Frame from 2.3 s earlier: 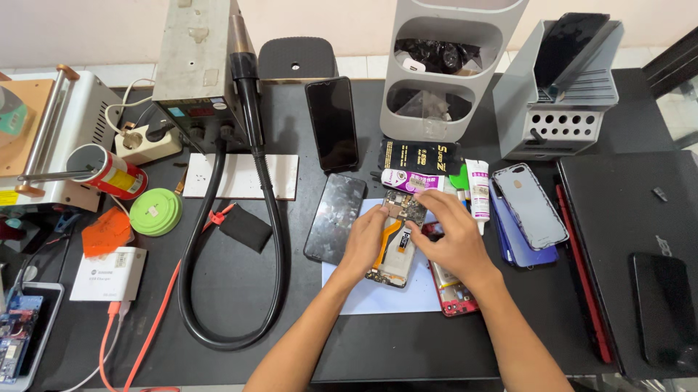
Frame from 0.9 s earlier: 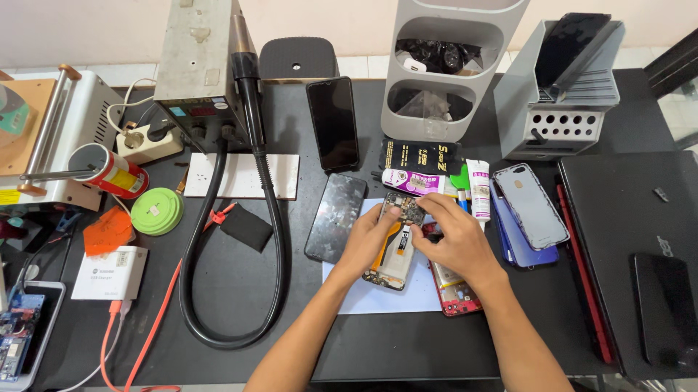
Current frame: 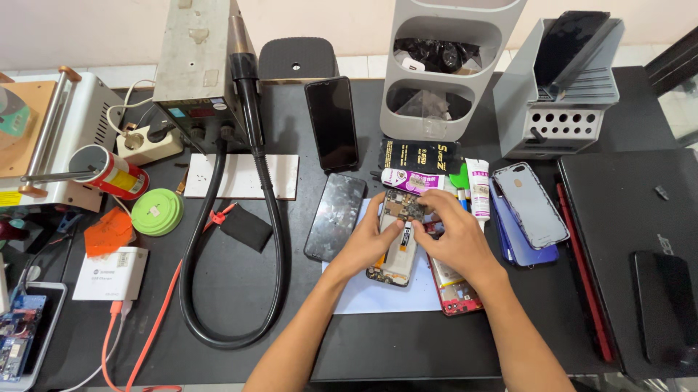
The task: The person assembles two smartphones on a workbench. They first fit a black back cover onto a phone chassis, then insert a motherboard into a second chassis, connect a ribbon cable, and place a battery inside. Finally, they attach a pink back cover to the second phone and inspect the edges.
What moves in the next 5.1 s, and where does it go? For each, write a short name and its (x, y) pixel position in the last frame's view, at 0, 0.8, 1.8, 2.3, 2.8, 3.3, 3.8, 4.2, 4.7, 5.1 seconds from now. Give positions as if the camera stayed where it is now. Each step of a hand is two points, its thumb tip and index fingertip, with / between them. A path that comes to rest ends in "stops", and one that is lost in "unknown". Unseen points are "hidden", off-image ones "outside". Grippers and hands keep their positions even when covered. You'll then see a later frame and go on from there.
left hand: (401, 223)/(392, 194) (416, 235)/(405, 202) (406, 223)/(397, 198) (400, 219)/(392, 194) (400, 218)/(391, 193) (401, 221)/(392, 195) (398, 216)/(391, 193) (397, 214)/(390, 193) (397, 214)/(391, 194) (392, 210)/(391, 195)
right hand: (414, 225)/(422, 200) (423, 224)/(431, 218) (422, 225)/(425, 206) (418, 230)/(419, 197) (422, 223)/(426, 195) (419, 221)/(423, 202) (417, 223)/(421, 205) (416, 221)/(420, 206) (415, 221)/(416, 209) (414, 223)/(414, 209)

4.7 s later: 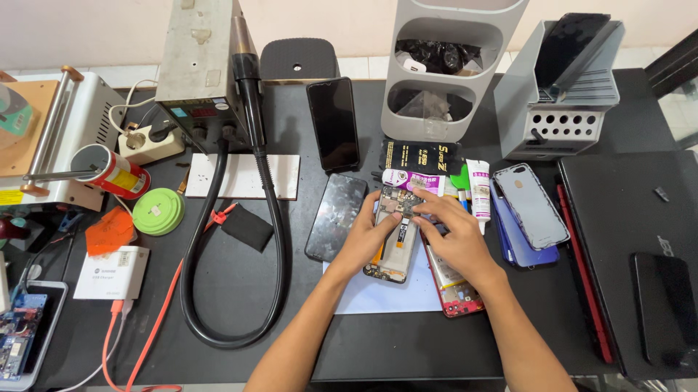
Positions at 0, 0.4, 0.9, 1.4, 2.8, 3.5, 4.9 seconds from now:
phone chassis with orange ribbon cable: (394, 236) (392, 238) (391, 237) (392, 238) (396, 246) (398, 244) (401, 252)
phone motherboard: (399, 203) (399, 204) (398, 203) (399, 204) (408, 215) (409, 211) (415, 225)
left hand: (398, 215)/(392, 194) (392, 211)/(392, 196) (391, 210)/(393, 196) (380, 205)/(391, 199) (389, 208)/(398, 209) (391, 212)/(403, 213) (407, 228)/(408, 224)
right hand: (416, 222)/(417, 210) (415, 224)/(415, 210) (415, 223)/(414, 210) (415, 223)/(415, 203) (425, 210)/(418, 209) stops

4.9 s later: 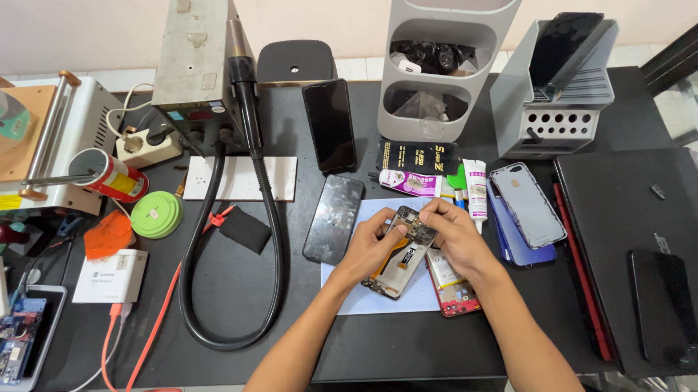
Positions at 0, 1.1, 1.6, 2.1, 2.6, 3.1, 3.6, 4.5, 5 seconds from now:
phone chassis with orange ribbon cable: (399, 253) (399, 247) (398, 239) (401, 240) (400, 239) (399, 238) (404, 238) (411, 241) (393, 215)
phone motherboard: (413, 225) (410, 216) (402, 206) (406, 208) (404, 208) (403, 206) (405, 209) (409, 211) (377, 192)
left hand: (405, 228)/(407, 224) (400, 221)/(401, 220) (391, 214)/(394, 211) (396, 216)/(397, 212) (393, 216)/(395, 213) (393, 214)/(394, 209) (396, 217)/(392, 221) (399, 222)/(398, 220) (377, 206)/(373, 211)
right hand: (424, 214)/(424, 218) (422, 218)/(415, 213) (413, 223)/(405, 215) (415, 222)/(408, 209) (415, 224)/(407, 210) (415, 223)/(406, 209) (407, 224)/(408, 209) (410, 224)/(413, 210) (392, 234)/(403, 209)

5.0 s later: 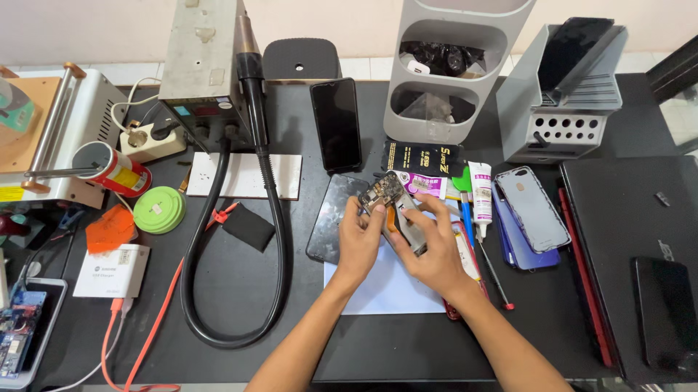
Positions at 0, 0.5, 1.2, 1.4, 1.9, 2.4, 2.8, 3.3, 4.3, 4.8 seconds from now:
phone chassis with orange ribbon cable: (396, 216) (398, 218) (399, 220) (399, 219) (399, 219) (399, 225) (399, 227) stops
phone motherboard: (381, 193) (383, 195) (383, 196) (383, 197) (385, 195) (380, 202) (382, 205) stops
left hand: (381, 207)/(376, 212) (386, 209)/(381, 200) (385, 209)/(380, 202) (385, 211)/(380, 202) (361, 202)/(378, 199) (378, 224)/(384, 178) (382, 226)/(386, 182) stops
right hand: (395, 235)/(407, 210) (388, 248)/(395, 205) (386, 247)/(395, 206) (387, 247)/(395, 207) (388, 247)/(397, 206) (391, 256)/(419, 204) stops

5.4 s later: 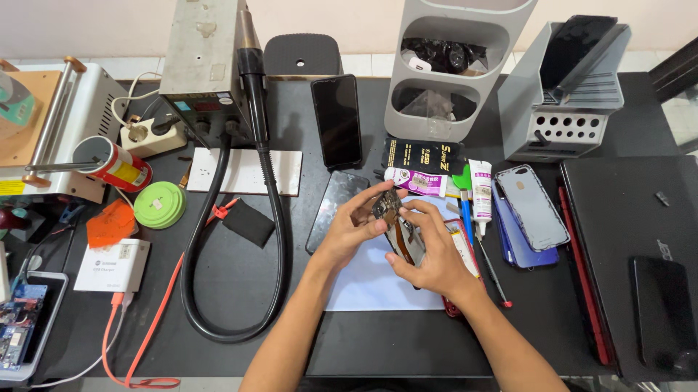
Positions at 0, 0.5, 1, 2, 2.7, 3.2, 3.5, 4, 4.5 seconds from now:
phone chassis with orange ribbon cable: (400, 229) (400, 228) (399, 224) (381, 197) (374, 200) (369, 190) (373, 191) stops
phone motherboard: (386, 206) (386, 205) (384, 202) (360, 172) (353, 173) (354, 159) (358, 162) stops
small black speaker module: hidden hidden hidden (442, 243) (441, 230) (408, 224) (411, 216) (404, 219) (403, 224)
left hand: (386, 225)/(391, 183) (385, 225)/(392, 183) (377, 222)/(387, 181) (366, 195)/(368, 180) (357, 195)/(362, 178) (376, 215)/(364, 171) (380, 228)/(366, 172) (389, 232)/(374, 174) (382, 233)/(371, 172)
right hand: (389, 259)/(403, 213) (388, 259)/(404, 211) (387, 257)/(409, 205) (441, 204)/(446, 199) (439, 239)/(444, 227) (416, 230)/(417, 215) (415, 222)/(418, 204) (413, 224)/(416, 212) (419, 221)/(419, 216)

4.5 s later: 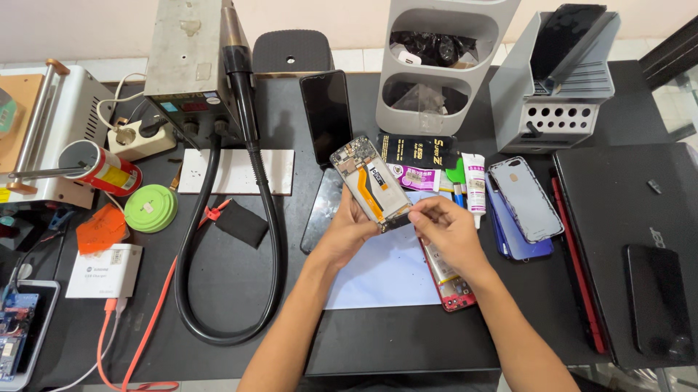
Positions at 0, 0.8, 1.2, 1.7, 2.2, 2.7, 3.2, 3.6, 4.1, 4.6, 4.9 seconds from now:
small black speaker module: (398, 220) (393, 226) (392, 226) (393, 226) (395, 221) (395, 220) (407, 208) (411, 215) (403, 220) stops
left hand: (378, 229)/(365, 169) (379, 237)/(366, 169) (378, 226)/(366, 169) (381, 230)/(370, 172) (382, 231)/(370, 171) (382, 231)/(365, 170) (373, 221)/(361, 167) (388, 227)/(365, 173) stops
right hand: (415, 217)/(415, 212) (404, 221)/(404, 213) (403, 221)/(405, 214) (401, 220)/(405, 213) (396, 226)/(402, 209) (396, 234)/(396, 210) (413, 219)/(407, 204) (422, 213)/(416, 203) (412, 214)/(416, 208) (409, 216)/(410, 210) (413, 214)/(408, 206)

